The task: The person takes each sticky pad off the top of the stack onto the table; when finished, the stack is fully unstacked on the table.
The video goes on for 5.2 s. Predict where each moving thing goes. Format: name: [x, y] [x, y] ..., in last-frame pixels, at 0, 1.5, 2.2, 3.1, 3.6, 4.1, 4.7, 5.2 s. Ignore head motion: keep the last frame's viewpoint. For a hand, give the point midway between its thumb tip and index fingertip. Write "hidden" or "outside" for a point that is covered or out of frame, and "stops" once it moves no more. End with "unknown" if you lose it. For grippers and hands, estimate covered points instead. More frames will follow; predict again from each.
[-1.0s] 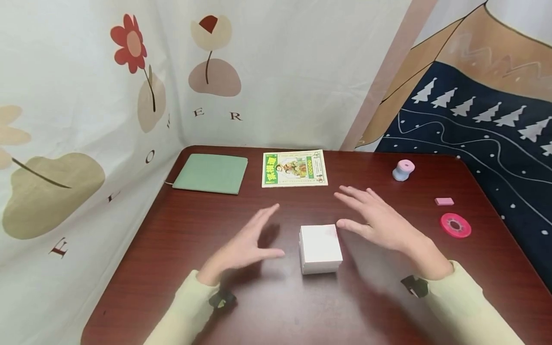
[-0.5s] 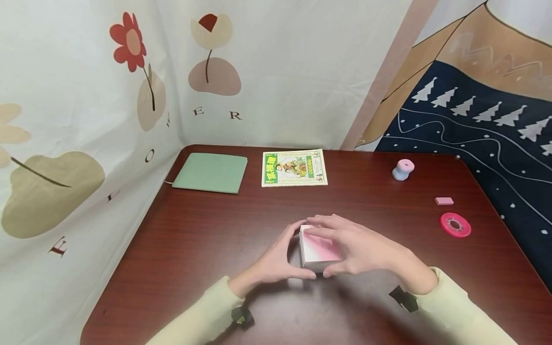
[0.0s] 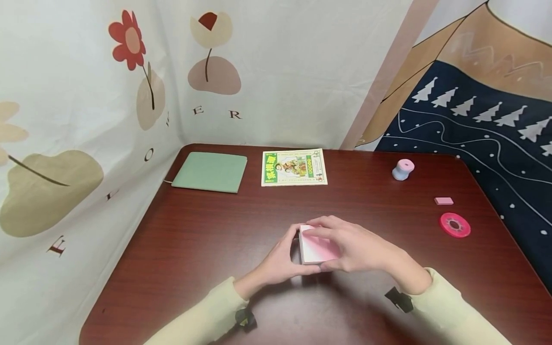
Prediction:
pink sticky pad: [320, 245] [353, 185] stops
yellow sticky pad: hidden [320, 244] [320, 244] [318, 245] [342, 219] [385, 196] stops
right hand: [305, 252] [344, 186] [325, 195] [301, 253] [326, 225] [373, 198] [371, 198] [368, 197]

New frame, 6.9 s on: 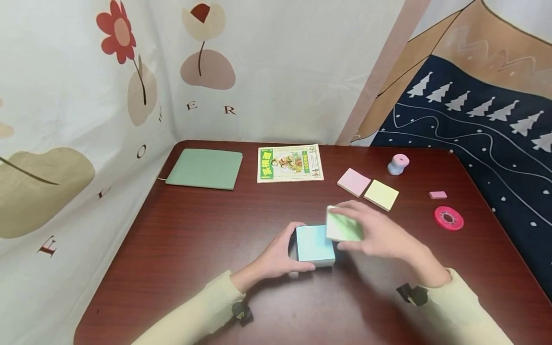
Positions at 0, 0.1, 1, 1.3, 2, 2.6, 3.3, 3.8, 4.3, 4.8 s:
green sticky pad: [344, 225] [360, 219] [401, 221] [400, 220] [406, 221] stops
blue sticky pad: [314, 243] [314, 243] [314, 243] [314, 243] [314, 243] [314, 245] [317, 241] [329, 198] [324, 199] [324, 199]
right hand: [327, 229] [343, 221] [387, 222] [387, 222] [325, 230] [297, 252] [301, 246] [315, 200] stops

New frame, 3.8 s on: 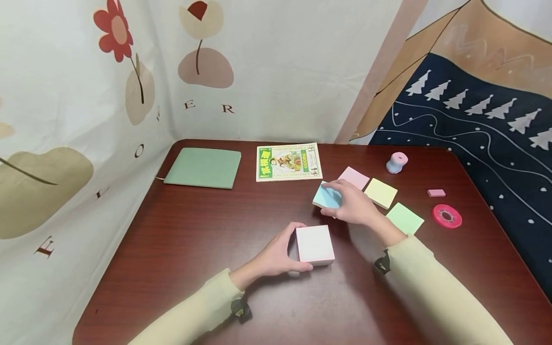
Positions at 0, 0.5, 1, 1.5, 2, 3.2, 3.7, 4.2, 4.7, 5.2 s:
pink sticky pad: [315, 243] [315, 243] [315, 243] [315, 243] [312, 245] [355, 219] stops
right hand: [314, 199] [311, 199] [311, 198] [301, 225] [298, 249] [344, 222] [344, 220] [339, 217] [299, 251] [297, 252]

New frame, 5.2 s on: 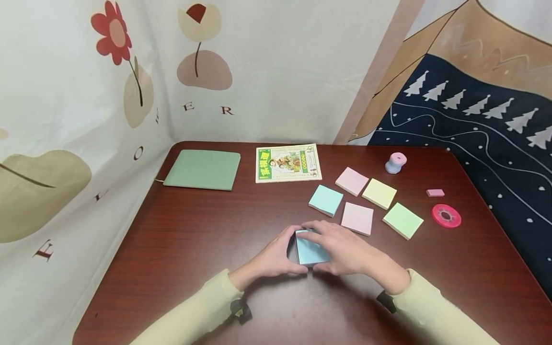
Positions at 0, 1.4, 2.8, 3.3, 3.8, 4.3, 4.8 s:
blue sticky pad: [313, 247] [391, 249] stops
yellow sticky pad: hidden [314, 247] [314, 247] [313, 248] [332, 242] [419, 241] [433, 242]
right hand: [297, 253] [376, 251] [304, 254] [300, 253] [318, 249] [402, 244] [421, 246]

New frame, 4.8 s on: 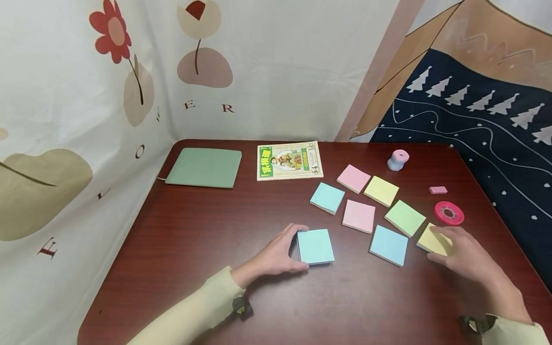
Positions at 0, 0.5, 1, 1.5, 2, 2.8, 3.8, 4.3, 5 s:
blue sticky pad: [316, 246] [316, 246] [316, 246] [315, 248] [318, 248] [425, 268] stops
right hand: [423, 244] [424, 240] [348, 243] [305, 251] [307, 252] [409, 273] [410, 275] [342, 256] [303, 254]

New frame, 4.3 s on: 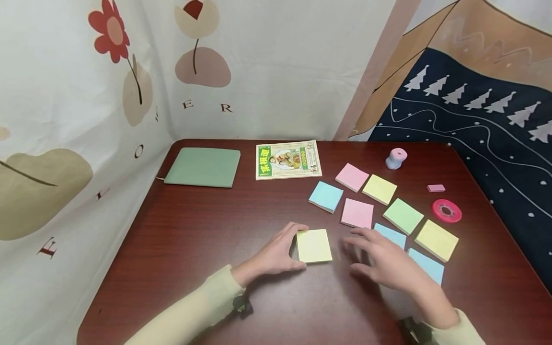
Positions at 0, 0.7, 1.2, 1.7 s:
yellow sticky pad: [314, 245] [313, 247] [339, 250] [355, 279]
right hand: [340, 255] [302, 252] [327, 256] [345, 284]

